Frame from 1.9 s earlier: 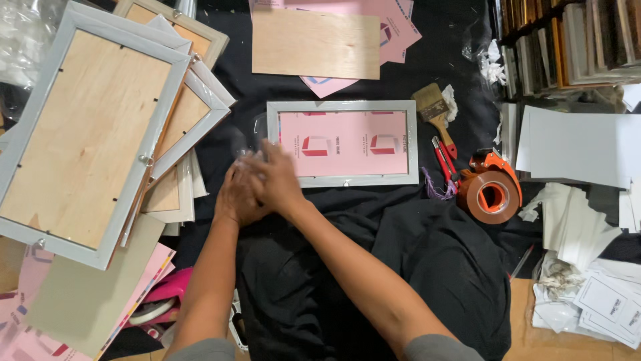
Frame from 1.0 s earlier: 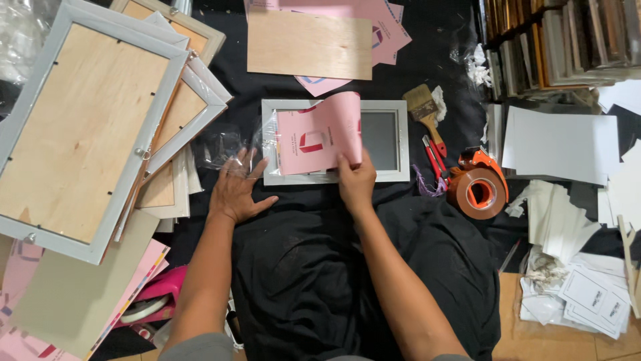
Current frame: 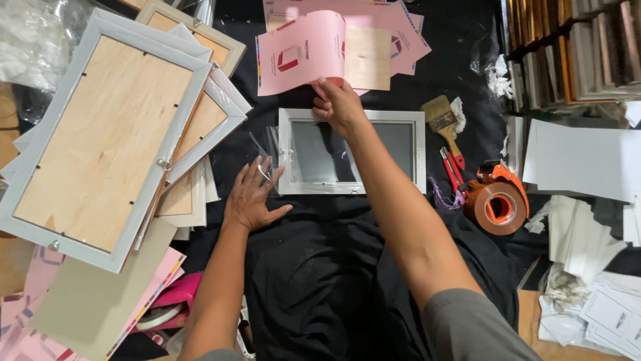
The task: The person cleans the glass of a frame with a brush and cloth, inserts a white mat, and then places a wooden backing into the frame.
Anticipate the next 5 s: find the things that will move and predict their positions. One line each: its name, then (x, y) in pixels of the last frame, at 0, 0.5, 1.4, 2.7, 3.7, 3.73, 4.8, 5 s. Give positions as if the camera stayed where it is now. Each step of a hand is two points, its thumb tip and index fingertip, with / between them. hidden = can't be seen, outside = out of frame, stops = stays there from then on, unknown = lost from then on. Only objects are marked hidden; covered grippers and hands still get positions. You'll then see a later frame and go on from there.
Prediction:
pink printed paper insert: (303, 53) (336, 66) stops
paintbrush with red-tipped handle: (444, 123) (444, 123) (444, 123) (455, 112) (324, 146) (322, 141) (447, 148) (460, 142)
clear plastic wrap: (264, 152) (264, 152) (261, 172) (270, 158) stops
left hand: (292, 208)/(284, 166) (293, 207)/(284, 165) (268, 187)/(261, 206) (297, 218)/(298, 187) stops
right hand: (317, 76)/(332, 74) (406, 117)/(413, 103) (447, 159)/(460, 152) (465, 115)/(475, 112) (331, 143)/(329, 139) (329, 143)/(327, 141) (445, 145)/(443, 146) (451, 144)/(448, 141)

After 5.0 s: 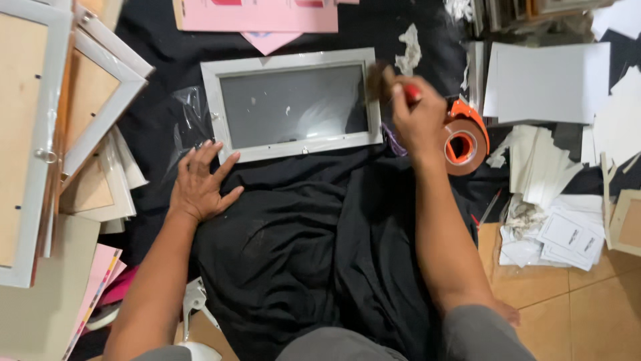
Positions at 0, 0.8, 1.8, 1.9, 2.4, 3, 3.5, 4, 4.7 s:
paintbrush with red-tipped handle: (393, 83) (381, 71) (258, 109) (273, 84) (235, 169) (244, 172) (275, 116) (279, 130) (386, 79)
left hand: (243, 188)/(239, 154) (227, 62)/(217, 53) (148, 46)/(183, 51) (169, 50)/(179, 59) (159, 58)/(194, 95) (199, 81)/(199, 96) (223, 91)/(180, 85) (231, 90)/(197, 82) (237, 92)/(199, 83)
right hand: (396, 84)/(393, 82) (381, 82)/(383, 72) (260, 88)/(262, 97) (270, 73)/(274, 79) (187, 144)/(189, 147) (215, 174)/(235, 188) (276, 111)/(275, 108) (278, 130)/(275, 127) (379, 78)/(379, 76)

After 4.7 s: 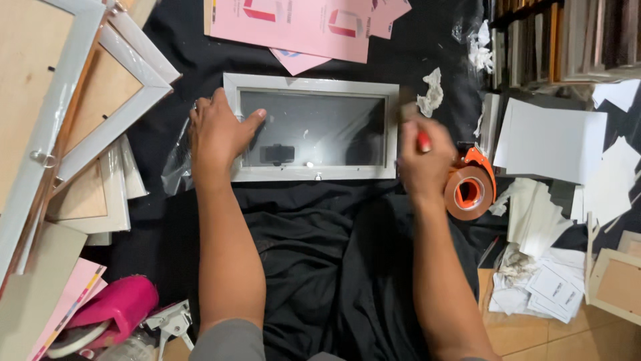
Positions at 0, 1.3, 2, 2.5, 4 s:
paintbrush with red-tipped handle: (414, 122) (265, 156) (333, 159) (331, 160) (269, 107)
left hand: (261, 113)/(221, 96) (224, 104)/(208, 88) (247, 104)/(214, 86) (250, 101)/(210, 82) (229, 88)/(202, 76)
right hand: (410, 122)/(410, 120) (269, 140)/(272, 154) (345, 162)/(339, 160) (344, 169)/(338, 162) (279, 100)/(277, 105)

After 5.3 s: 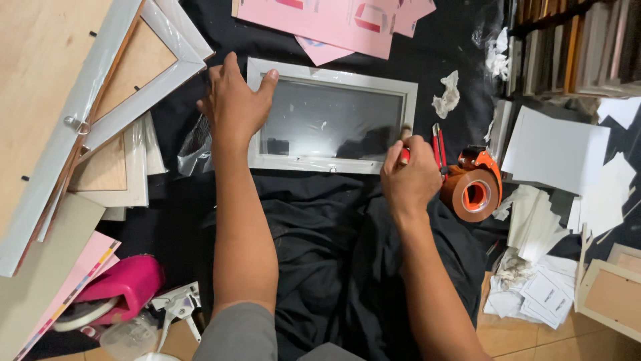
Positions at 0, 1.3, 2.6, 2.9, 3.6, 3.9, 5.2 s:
paintbrush with red-tipped handle: (406, 143) (360, 108) (345, 131) (350, 125) (460, 170) (442, 163) (442, 163)
crumpled white cleaning cloth: (447, 95) (447, 95) (447, 95) (447, 95) (447, 95) (449, 90) (436, 136)
left hand: (271, 72)/(234, 56) (276, 71)/(236, 54) (281, 72)/(223, 41) (288, 76)/(235, 45) (297, 78)/(249, 47) (292, 76)/(244, 45) (290, 78)/(244, 49)
right hand: (401, 146)/(404, 153) (356, 109)/(356, 117) (350, 141)/(346, 141) (350, 139)/(348, 133) (459, 124)/(470, 126) (448, 108)/(461, 79) (432, 139)/(435, 136)

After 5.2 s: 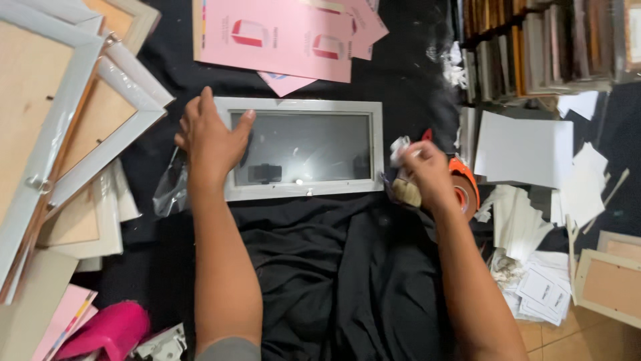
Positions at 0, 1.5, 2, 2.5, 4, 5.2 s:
crumpled white cleaning cloth: (403, 151) (254, 157) (264, 143) (252, 123) (367, 151) (314, 145)
left hand: (252, 114)/(205, 92) (227, 141)/(223, 135) (225, 142)/(211, 133) (228, 144)/(214, 134) (246, 115)/(207, 111) (234, 111)/(195, 107)
right hand: (402, 154)/(404, 151) (251, 171)/(254, 172) (272, 152)/(273, 157) (257, 137)/(253, 130) (361, 161)/(363, 166) (316, 151)/(323, 155)

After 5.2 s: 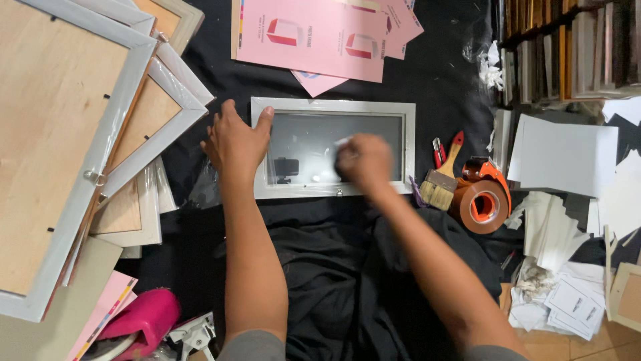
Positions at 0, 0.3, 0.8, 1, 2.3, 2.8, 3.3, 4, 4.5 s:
crumpled white cleaning cloth: (344, 143) (339, 173) (326, 144) (390, 118) hidden hidden (437, 149) (440, 141) (440, 141)
left hand: (269, 108)/(231, 104) (281, 110)/(245, 106) (285, 110)/(251, 104) (283, 106)/(250, 100) (282, 104)/(244, 93) (284, 105)/(255, 89) (337, 120)/(331, 103) (444, 218)/(445, 210) (443, 211)/(442, 207)
right hand: (344, 150)/(350, 153) (340, 178)/(346, 179) (332, 154)/(333, 157) (390, 124)/(393, 126) (349, 164)/(353, 169) (386, 153)/(390, 140) (456, 152)/(451, 152) (607, 116)/(600, 120) unknown

